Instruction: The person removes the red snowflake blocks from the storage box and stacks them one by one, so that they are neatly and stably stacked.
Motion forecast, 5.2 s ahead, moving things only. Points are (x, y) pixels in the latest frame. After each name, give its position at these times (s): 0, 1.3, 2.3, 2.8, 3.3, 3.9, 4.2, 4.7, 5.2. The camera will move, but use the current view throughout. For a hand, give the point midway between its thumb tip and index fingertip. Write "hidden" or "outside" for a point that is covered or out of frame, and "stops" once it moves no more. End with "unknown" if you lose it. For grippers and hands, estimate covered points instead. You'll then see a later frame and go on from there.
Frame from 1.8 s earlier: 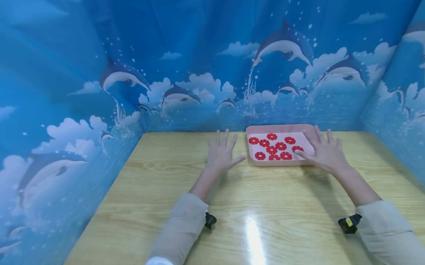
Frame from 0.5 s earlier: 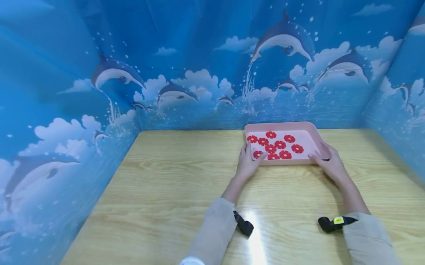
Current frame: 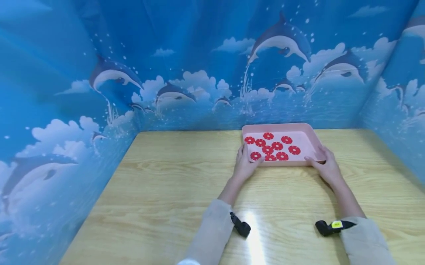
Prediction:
pink plastic storage tray: (282, 145) (271, 158) (261, 166) (255, 169) (250, 171) (244, 176) (240, 178) (236, 180) (234, 181)
left hand: (254, 149) (239, 162) (228, 170) (220, 174) (215, 176) (207, 181) (203, 183) (198, 186) (196, 186)
right hand: (315, 150) (306, 166) (295, 176) (289, 180) (284, 183) (277, 187) (273, 189) (269, 192) (267, 193)

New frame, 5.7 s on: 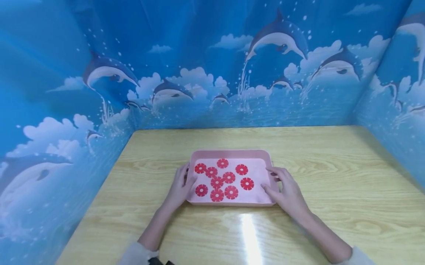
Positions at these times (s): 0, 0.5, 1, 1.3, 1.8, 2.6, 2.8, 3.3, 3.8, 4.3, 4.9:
red snowflake block: (247, 184) (247, 184) (247, 183) (248, 184) (248, 184) (252, 179) (259, 176) (283, 167) (288, 172) stops
right hand: (264, 178) (246, 181) (249, 183) (248, 185) (249, 185) (253, 182) (261, 179) (285, 169) (290, 173) stops

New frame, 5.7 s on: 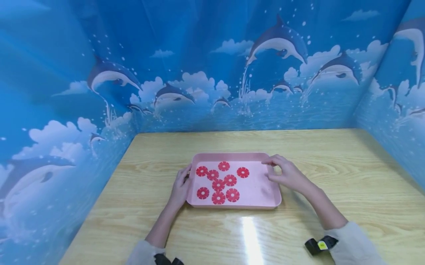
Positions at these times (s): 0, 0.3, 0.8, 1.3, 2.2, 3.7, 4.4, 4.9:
red snowflake block: (243, 172) (243, 172) (243, 172) (243, 172) (244, 172) (281, 169) (289, 174) (289, 176)
right hand: (265, 170) (247, 171) (242, 173) (242, 173) (241, 174) (279, 170) (287, 174) (288, 176)

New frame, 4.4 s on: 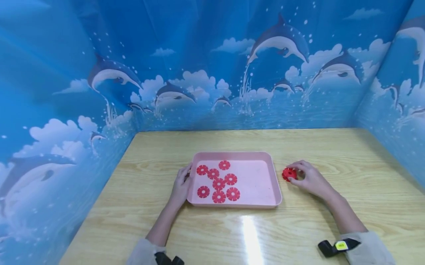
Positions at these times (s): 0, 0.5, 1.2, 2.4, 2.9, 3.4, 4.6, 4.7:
right hand: (288, 174) (289, 175) (288, 176) (287, 176) (280, 171) (240, 176) (227, 181) (227, 181)

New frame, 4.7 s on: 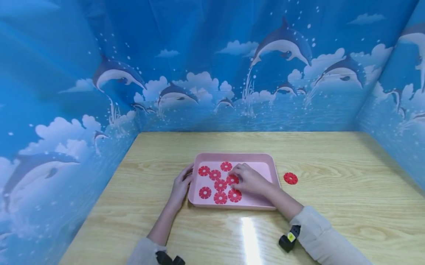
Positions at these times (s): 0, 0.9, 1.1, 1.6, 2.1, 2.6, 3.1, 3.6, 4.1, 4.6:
red snowflake block: (232, 180) (242, 174) (248, 173) (264, 171) (280, 170) (290, 171) (292, 175) stops
right hand: (229, 182) (239, 176) (245, 175) (262, 174) (277, 172) (287, 172) (290, 175) stops

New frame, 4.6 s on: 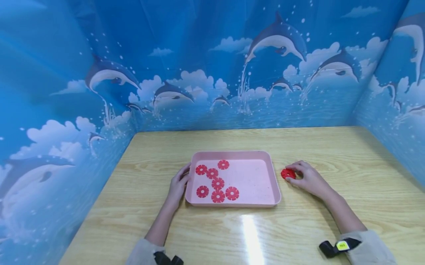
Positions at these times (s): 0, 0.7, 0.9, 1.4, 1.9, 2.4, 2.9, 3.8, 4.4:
red snowflake block: (232, 194) (232, 194) (232, 194) (232, 194) (232, 194) (232, 194) (232, 194) (233, 191) (242, 182)
right hand: (287, 173) (287, 173) (286, 173) (284, 170) (259, 174) (234, 185) (228, 194) (230, 194) (240, 185)

